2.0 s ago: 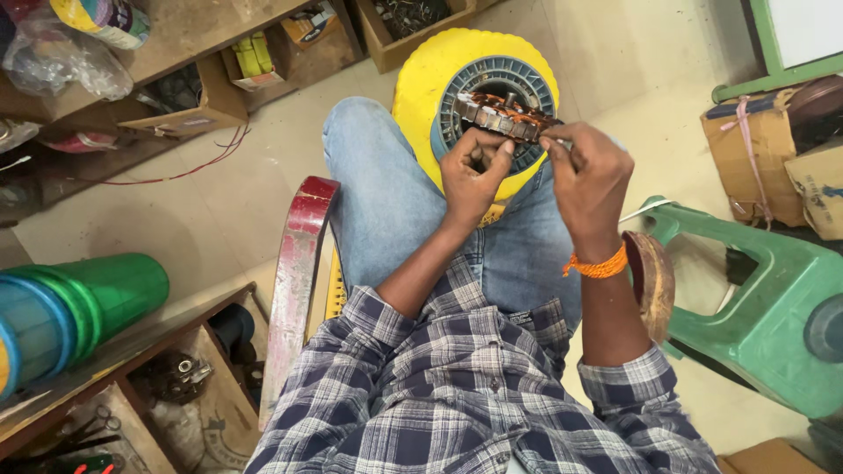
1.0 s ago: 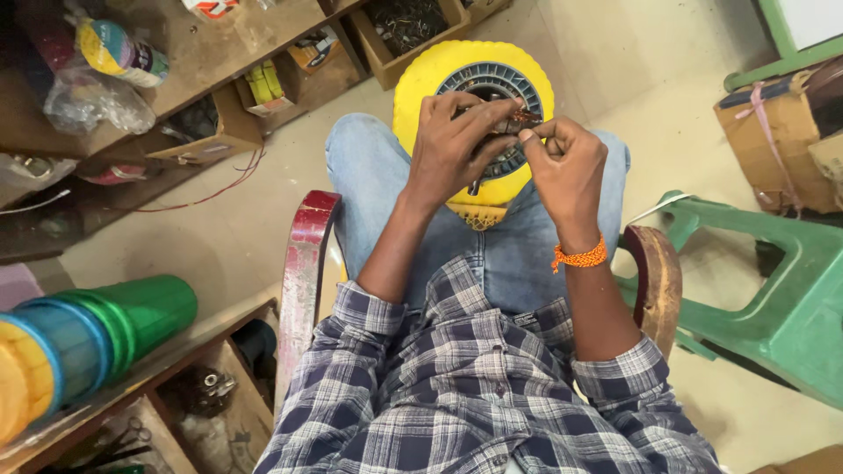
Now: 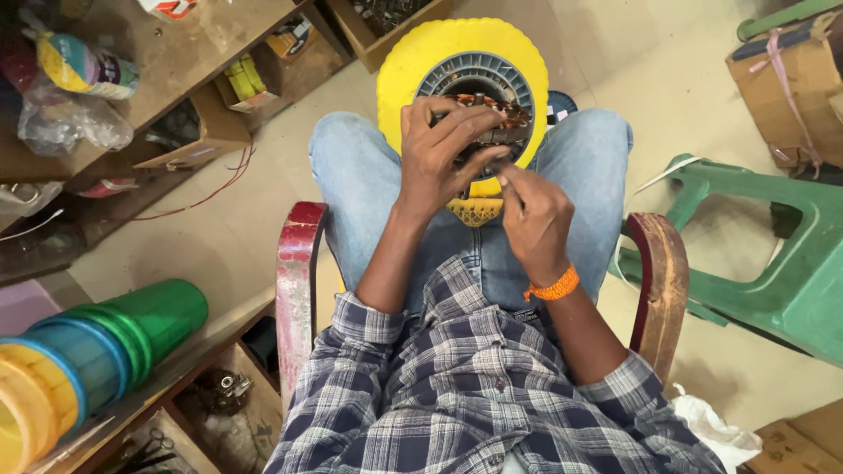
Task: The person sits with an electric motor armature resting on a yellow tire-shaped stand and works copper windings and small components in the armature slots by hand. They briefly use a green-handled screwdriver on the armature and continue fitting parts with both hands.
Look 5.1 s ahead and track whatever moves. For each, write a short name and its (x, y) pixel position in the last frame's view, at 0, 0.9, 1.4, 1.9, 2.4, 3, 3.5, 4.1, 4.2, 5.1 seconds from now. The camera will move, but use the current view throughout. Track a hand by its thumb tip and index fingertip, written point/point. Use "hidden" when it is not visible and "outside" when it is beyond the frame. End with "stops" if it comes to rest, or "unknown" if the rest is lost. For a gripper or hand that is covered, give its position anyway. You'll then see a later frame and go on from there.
green-handled screwdriver: hidden outside outside (493, 243) (616, 183) (582, 170) (567, 179) (564, 154) (562, 145) (618, 161)
small dark stick tool: (575, 161) (624, 176) (620, 179) hidden hidden hidden hidden hidden hidden hidden
left hand: (503, 154)/(495, 117) outside outside (461, 262)/(479, 252) (471, 196)/(483, 137) (464, 190)/(476, 132) (471, 190)/(481, 114) (481, 191)/(497, 106) (480, 191)/(493, 105) (469, 172)/(486, 134)
right hand: (507, 178)/(505, 167) (598, 173)/(595, 165) (591, 153)/(589, 145) (515, 277)/(524, 235) (580, 184)/(604, 176) (556, 176)/(571, 162) (529, 181)/(544, 165) (528, 160)/(536, 139) (525, 155)/(534, 138) (589, 164)/(593, 153)

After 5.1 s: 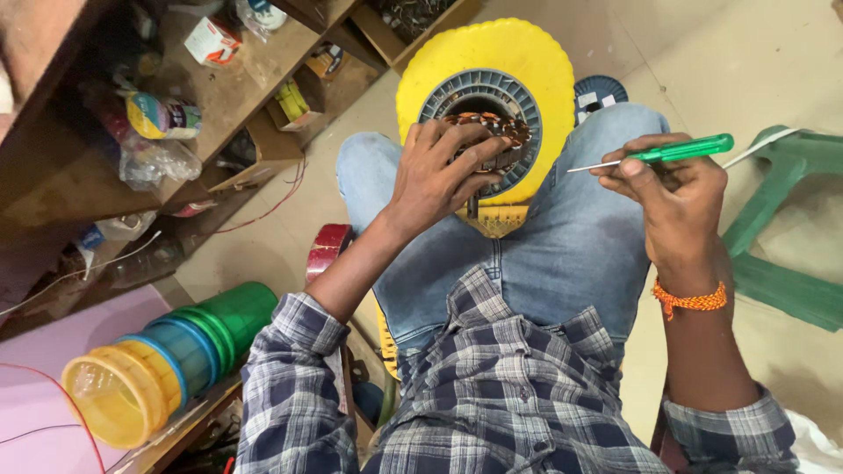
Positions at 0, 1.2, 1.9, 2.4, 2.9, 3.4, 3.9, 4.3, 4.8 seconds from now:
copper-wound motor armature: (485, 140) (489, 136) (479, 140) (479, 140) (479, 140) (488, 118) (498, 116) stops
green-handled screwdriver: (656, 155) (643, 149) outside hidden hidden hidden hidden hidden hidden
small dark stick tool: hidden hidden hidden hidden hidden hidden (579, 146) (560, 78) (588, 129)
left hand: (494, 178)/(504, 140) (517, 168)/(531, 135) (447, 206)/(383, 144) (384, 232)/(419, 185) (464, 236)/(465, 201) (497, 169)/(521, 141) (524, 146)/(511, 143) (522, 133)/(516, 132) (518, 138)/(515, 139)
right hand: (626, 159)/(631, 146) (615, 160)/(620, 146) outside unknown

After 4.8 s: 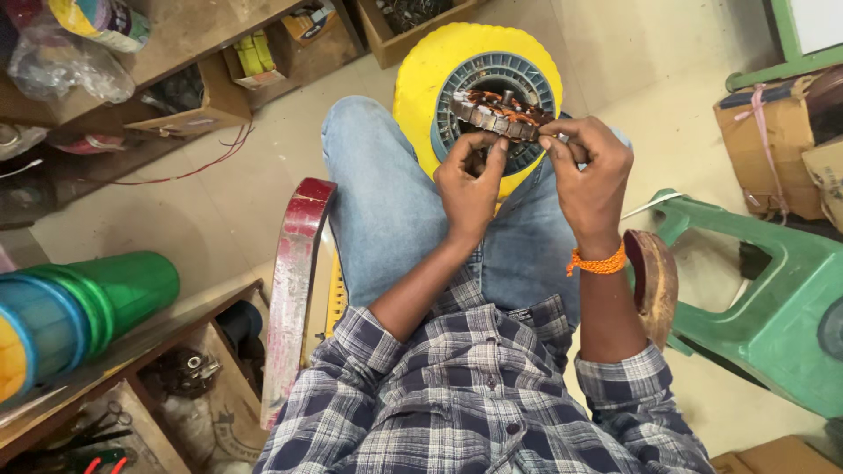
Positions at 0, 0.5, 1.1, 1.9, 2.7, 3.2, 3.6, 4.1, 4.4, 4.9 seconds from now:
small dark stick tool: (569, 145) (541, 201) (555, 149) (578, 149) hidden hidden hidden (574, 131) (574, 103) (594, 128)
left hand: (501, 142)/(497, 143) (507, 171)/(521, 150) (506, 151)/(499, 148) (500, 141)/(496, 141) (510, 158)/(509, 143) (520, 167)/(522, 163) (514, 169)/(534, 154) (526, 145)/(523, 139) (517, 133)/(514, 132) (514, 137)/(509, 129)
right hand: (546, 142)/(550, 131) (528, 182)/(524, 170) (526, 142)/(534, 129) (546, 140)/(553, 132) (537, 166)/(531, 159) (572, 180)/(573, 175) (539, 194)/(537, 185) (539, 124)/(549, 118) (540, 96)/(547, 88) (561, 118)/(568, 112)

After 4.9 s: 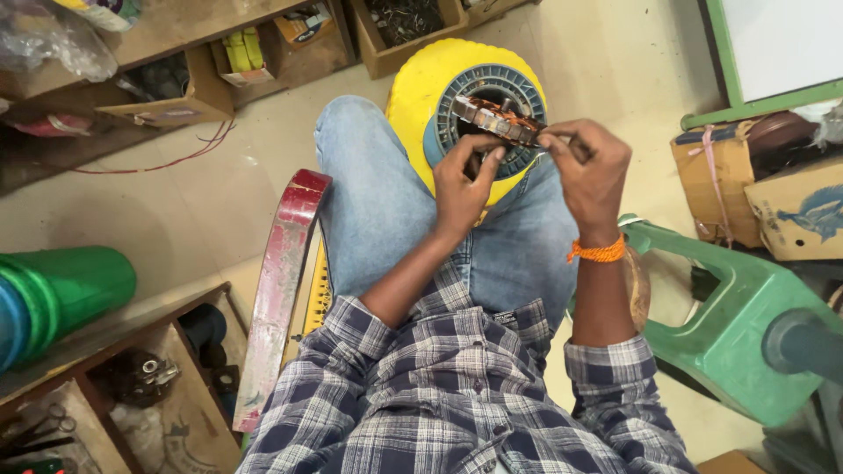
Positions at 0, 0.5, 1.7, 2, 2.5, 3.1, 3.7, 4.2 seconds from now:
copper-wound motor armature: (501, 122) (491, 119) (493, 133) stops
small dark stick tool: (574, 147) (560, 138) hidden hidden (551, 161) (540, 148) (551, 154) (559, 160)
left hand: (500, 151)/(496, 143) (496, 156)/(509, 138) (498, 170)/(519, 107) (499, 175)/(512, 127) (506, 162)/(508, 132) (481, 171)/(451, 138) (486, 158)/(453, 147) (485, 157)/(457, 150)
right hand: (545, 136)/(552, 131) (536, 128)/(541, 128) (516, 153)/(524, 150) (527, 101)/(537, 101) (522, 151)/(529, 147) (512, 141)/(519, 137) (521, 110)/(527, 109) (527, 152)/(535, 147)

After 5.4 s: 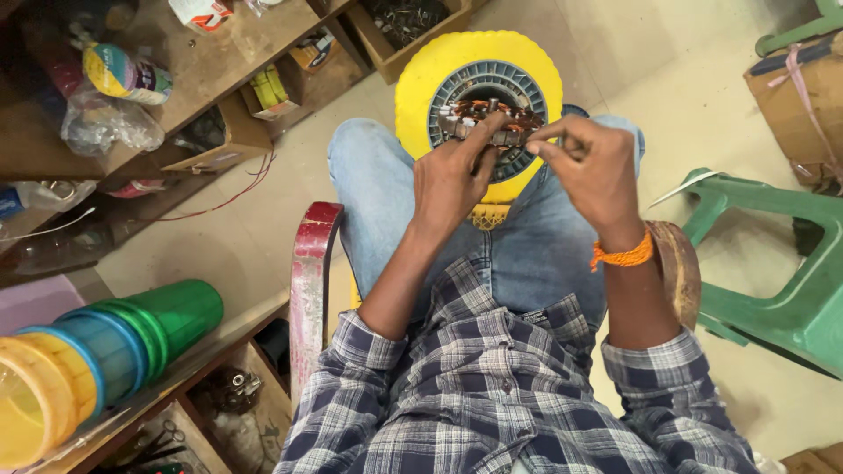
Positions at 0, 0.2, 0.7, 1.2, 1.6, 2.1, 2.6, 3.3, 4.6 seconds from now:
copper-wound motor armature: (490, 125) (491, 124) (495, 119) (497, 112) (499, 114) (498, 117) (500, 114) (500, 103) (488, 124)
small dark stick tool: (566, 149) (555, 159) (568, 195) (561, 185) (555, 177) (548, 167) (583, 171) hidden (546, 159)
left hand: (495, 151)/(502, 109) (501, 150)/(503, 109) (501, 160)/(503, 156) (499, 137)/(497, 142) (501, 139)/(499, 145) (503, 151)/(501, 143) (505, 154)/(500, 149) (505, 116)/(502, 121) (495, 148)/(520, 131)
right hand: (536, 146)/(540, 136) (525, 152)/(530, 144) (542, 184)/(544, 175) (525, 78)/(527, 73) (552, 125)/(556, 122) (527, 156)/(531, 149) (550, 159)/(557, 151) (536, 88)/(538, 81) (519, 154)/(525, 152)

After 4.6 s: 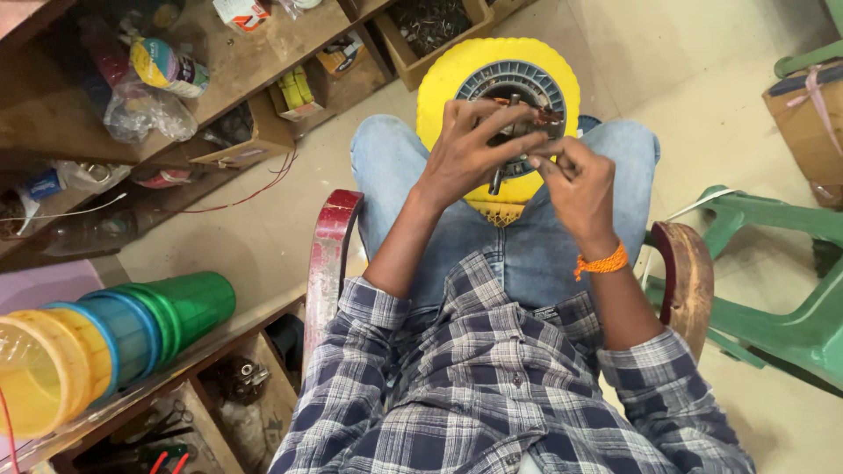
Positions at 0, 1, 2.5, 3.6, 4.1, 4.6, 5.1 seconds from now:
copper-wound motor armature: (507, 128) (518, 112) (519, 111) (513, 126) (514, 116) (514, 113) (520, 112)
small dark stick tool: (562, 165) (572, 81) (579, 98) (567, 156) (572, 183) (573, 114) (584, 138)
left hand: (512, 152)/(538, 135) (525, 133)/(517, 138) (522, 135)/(516, 143) (529, 148)/(544, 121) (526, 153)/(526, 146) (518, 143)/(512, 132) (540, 150)/(535, 142)
right hand: (536, 158)/(542, 157) (540, 83)/(545, 83) (549, 98)/(551, 90) (538, 145)/(546, 141) (545, 172)/(548, 164) (542, 118)/(546, 109) (550, 140)/(553, 133)

